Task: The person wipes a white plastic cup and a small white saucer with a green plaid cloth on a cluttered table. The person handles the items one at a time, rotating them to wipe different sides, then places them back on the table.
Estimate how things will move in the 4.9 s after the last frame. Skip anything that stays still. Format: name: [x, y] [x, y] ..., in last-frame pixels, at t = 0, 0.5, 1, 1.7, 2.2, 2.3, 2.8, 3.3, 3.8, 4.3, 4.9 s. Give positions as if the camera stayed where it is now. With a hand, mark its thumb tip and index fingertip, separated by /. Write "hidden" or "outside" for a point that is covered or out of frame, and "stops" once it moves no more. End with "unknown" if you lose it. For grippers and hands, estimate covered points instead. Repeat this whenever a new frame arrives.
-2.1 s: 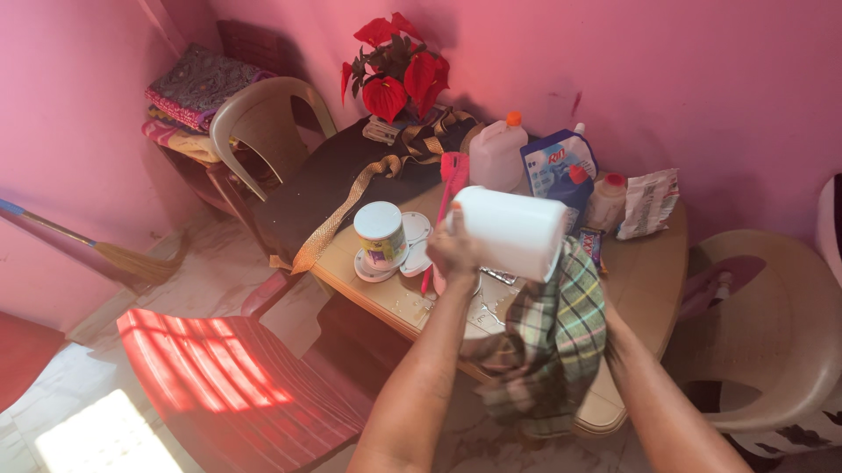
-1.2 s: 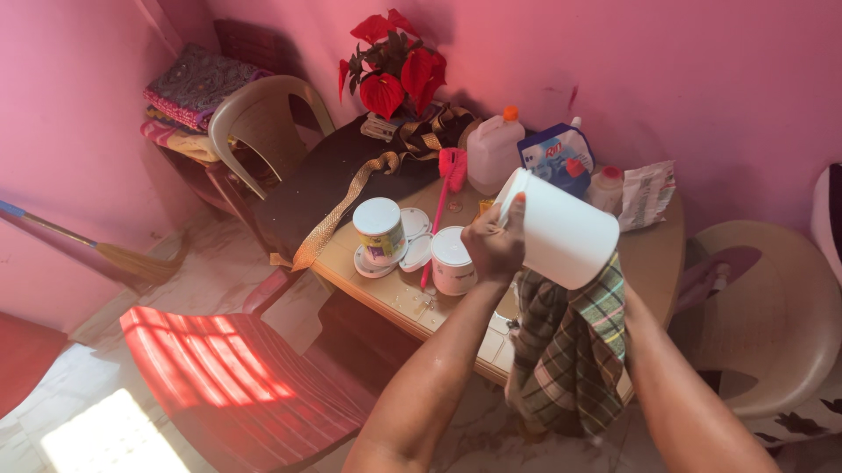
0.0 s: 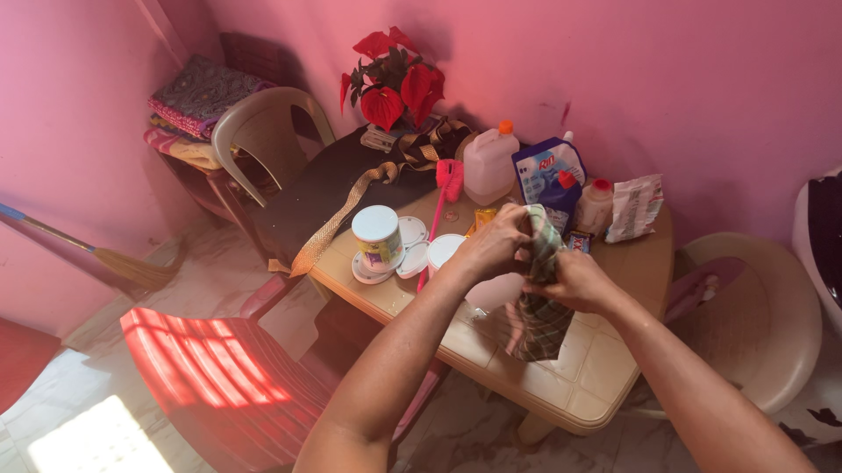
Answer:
large white plastic cup: [497, 279] [546, 212] [580, 232] [585, 224] [603, 226] [613, 222] [627, 220] [620, 221] [624, 226] [633, 209] [658, 212]
green plaid cloth: [542, 289] [568, 294] [591, 340] [601, 323] [596, 327] [607, 329] [623, 320] [611, 332] [604, 332] [601, 346] [610, 349]
left hand: [527, 265]/[537, 242] [508, 213]/[503, 185] [549, 203]/[549, 205] [538, 202]/[542, 198] [560, 193]/[563, 195] [577, 195]/[575, 196] [577, 196]/[584, 189] [573, 189]/[580, 187] [580, 201]/[575, 178] [616, 187]/[577, 177] [622, 191]/[611, 162]
right hand: [528, 292]/[534, 254] [590, 234]/[573, 231] [568, 254]/[569, 218] [583, 226]/[578, 212] [588, 244]/[584, 215] [598, 231]/[591, 206] [613, 207]/[606, 185] [606, 216]/[596, 194] [624, 218]/[609, 196] [613, 214]/[597, 193] [664, 195]/[645, 172]

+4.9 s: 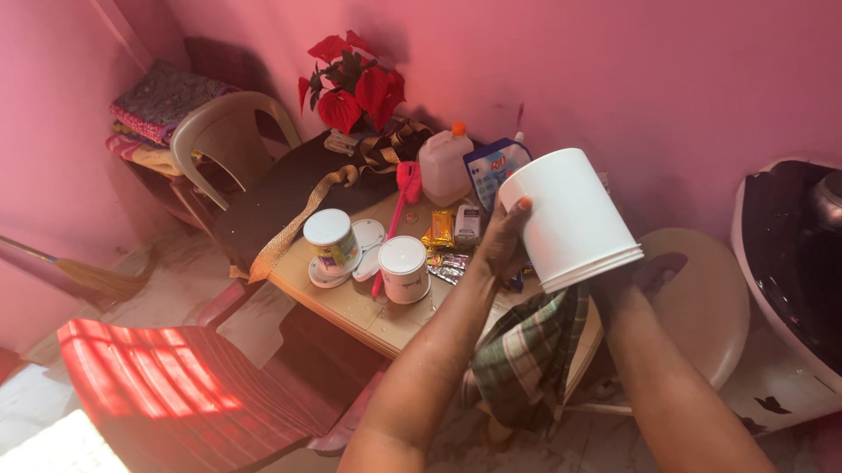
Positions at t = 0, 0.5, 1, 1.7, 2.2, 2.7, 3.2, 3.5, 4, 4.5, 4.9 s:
large white plastic cup: [571, 219] [587, 224] [583, 216] [601, 220] [575, 209] [499, 189] [527, 194] [535, 205] [540, 204] [546, 207] [523, 204]
green plaid cloth: [529, 355] [576, 323] [532, 352] [571, 334] [544, 335] [555, 335] [540, 260] [535, 302] [544, 272] [552, 273] [518, 298]
left hand: [528, 200]/[531, 169] [571, 210]/[532, 183] [563, 202]/[533, 182] [595, 203]/[541, 177] [562, 195]/[515, 176] [473, 173]/[465, 158] [513, 190]/[483, 193] [507, 185]/[487, 193] [523, 205]/[506, 191] [533, 208]/[506, 200] [513, 201]/[488, 203]
right hand: [576, 203]/[562, 179] [583, 218]/[565, 198] [583, 209]/[564, 190] [579, 207]/[559, 188] [583, 200]/[562, 182] [573, 239]/[547, 239] [581, 206]/[577, 202] [528, 257]/[536, 251] [596, 212]/[572, 220] [584, 225]/[570, 229] [542, 231]/[551, 232]

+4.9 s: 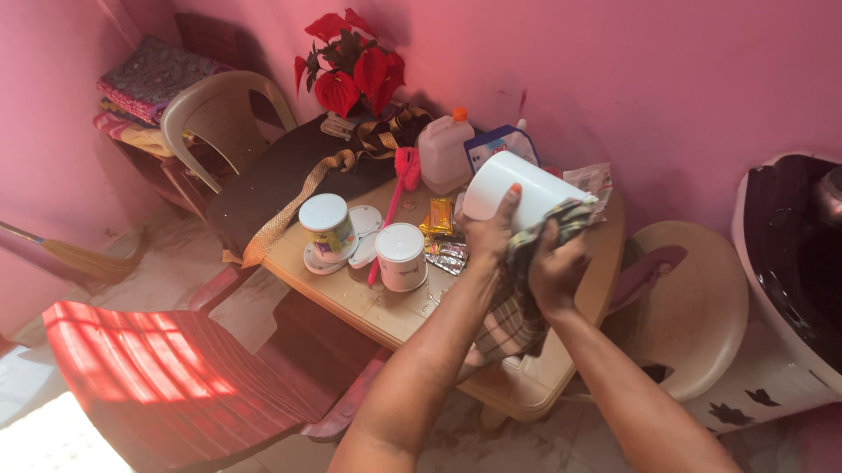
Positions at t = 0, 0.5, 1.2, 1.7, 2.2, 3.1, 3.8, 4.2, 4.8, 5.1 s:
large white plastic cup: [526, 194] [496, 220] [474, 290] [481, 317] [463, 326] [473, 334] [467, 321] [475, 331] [471, 317] [471, 323]
green plaid cloth: [520, 289] [526, 273] [565, 263] [514, 289] [519, 308] [528, 309] [528, 318] [532, 310] [543, 325] [540, 338]
left hand: [516, 191]/[490, 193] [474, 196]/[458, 223] [473, 272]/[460, 266] [450, 295]/[459, 298] [445, 298]/[452, 293] [439, 289]/[442, 298] [431, 297]/[441, 312] [436, 284]/[442, 301] [435, 299]/[441, 308] [429, 307]/[432, 313]
right hand: [545, 221]/[554, 223] [500, 272]/[505, 252] [598, 225]/[594, 204] [491, 282]/[499, 237] [464, 317]/[464, 294] [456, 291]/[450, 275] [461, 272]/[466, 270] [463, 294]/[458, 275] [493, 293]/[498, 292] [507, 304]/[504, 315]

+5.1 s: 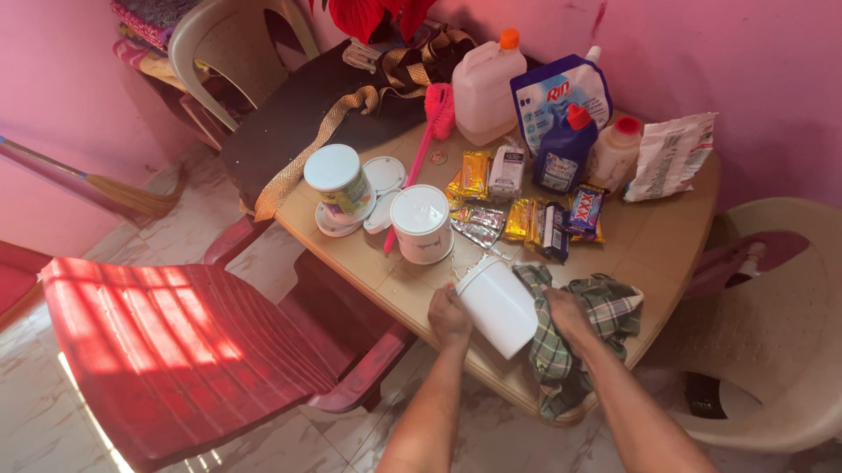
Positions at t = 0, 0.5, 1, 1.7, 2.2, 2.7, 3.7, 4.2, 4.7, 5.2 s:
large white plastic cup: [499, 306] [493, 322] [502, 333] [502, 313] [504, 337] [514, 312] [509, 309] [505, 290] [484, 289] [531, 260]
green plaid cloth: [581, 331] [584, 328] [583, 330] [580, 325] [578, 314] [587, 327] [585, 331] [602, 341] [547, 299] [527, 358]
left hand: [450, 283]/[454, 289] [503, 262]/[486, 263] [489, 262]/[489, 273] [463, 261]/[473, 278] [483, 265]/[482, 271] [481, 256]/[487, 273] [462, 264]/[467, 283] [445, 259]/[453, 268] [445, 254]/[454, 274] [459, 217]/[471, 220]
right hand: [545, 287]/[540, 297] [540, 302]/[544, 296] [507, 299]/[499, 270] [515, 254]/[507, 268] [506, 306]/[506, 277] [526, 257]/[529, 270] [525, 265]/[518, 282] [559, 289]/[546, 295] [514, 299]/[517, 261] [599, 260]/[569, 258]

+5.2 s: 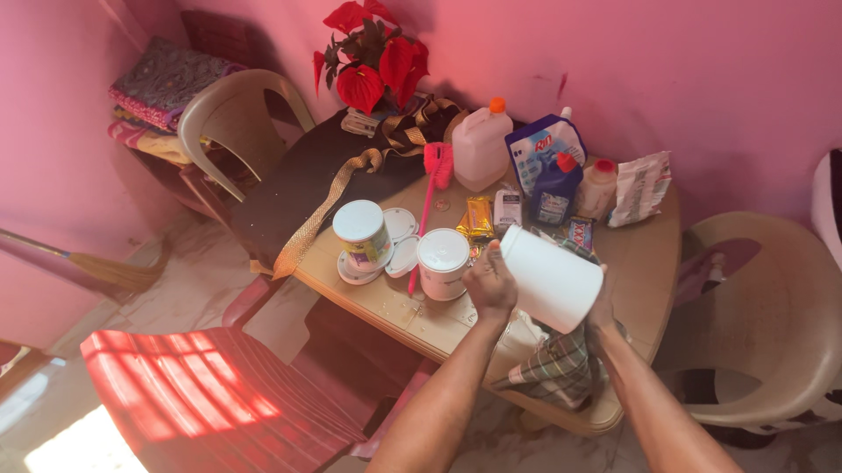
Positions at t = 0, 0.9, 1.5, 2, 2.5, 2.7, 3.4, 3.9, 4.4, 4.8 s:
large white plastic cup: [550, 277] [512, 304] [524, 298] [510, 301] [515, 281] [518, 267] [564, 271] [558, 257] [559, 271] [493, 230]
green plaid cloth: [555, 368] [573, 321] [529, 345] [536, 360] [532, 327] [545, 309] [541, 383] [579, 351] [542, 385] [596, 319]
left hand: [494, 245]/[501, 248] [519, 330]/[512, 311] [480, 286]/[486, 287] [487, 282]/[492, 277] [489, 291]/[497, 285] [488, 262]/[513, 265] [523, 240]/[542, 201] [519, 224]/[526, 190] [521, 237]/[507, 173] [477, 215]/[442, 162]
right hand: [603, 271]/[573, 275] [607, 244]/[604, 245] [492, 294]/[499, 280] [510, 351]/[513, 333] [533, 283]/[555, 292] [597, 250]/[574, 252] [553, 250]/[530, 247] [568, 238]/[544, 234] [557, 243]/[536, 240] [631, 229]/[618, 238]

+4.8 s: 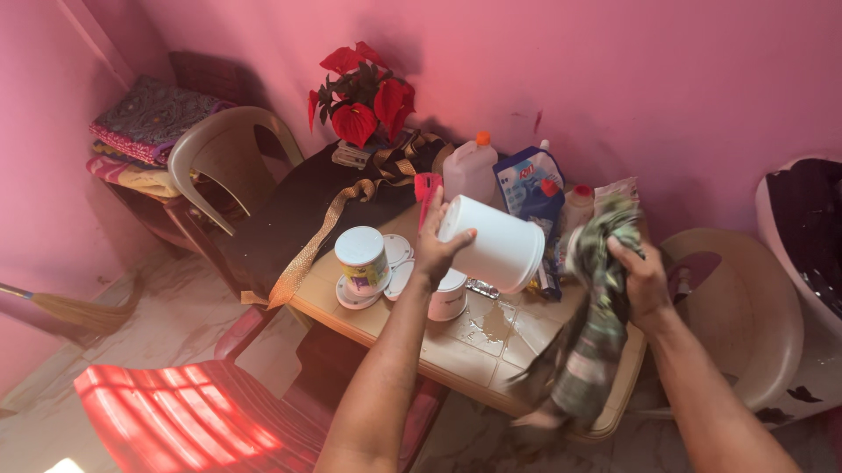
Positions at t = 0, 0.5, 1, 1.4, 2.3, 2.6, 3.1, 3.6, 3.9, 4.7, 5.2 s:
large white plastic cup: [492, 244] [527, 263] [542, 284] [480, 232] [480, 235] [515, 255] [603, 250] [614, 263] [614, 273] stops
green plaid cloth: [588, 322] [547, 316] [584, 346] [559, 339] [522, 338] [547, 337] [527, 337] [519, 337] [537, 335] [529, 319] [529, 319]
left hand: [476, 232]/[439, 185] [549, 273]/[516, 211] [547, 298]/[525, 215] [424, 219]/[440, 202] [432, 246]/[460, 229] [473, 259]/[493, 249] [563, 306]/[542, 300] [557, 346]/[547, 319] [533, 318]/[529, 306] [405, 325]/[406, 314] [407, 321]/[407, 298]
right hand: [613, 238]/[601, 248] [559, 221]/[548, 213] [559, 253]/[551, 259] [595, 253]/[584, 265] [532, 278]/[529, 287] [590, 231]/[564, 246] [642, 244]/[644, 238] [638, 238]/[647, 225] [564, 247]/[560, 242] [430, 277]/[428, 273] [434, 279]/[432, 273]

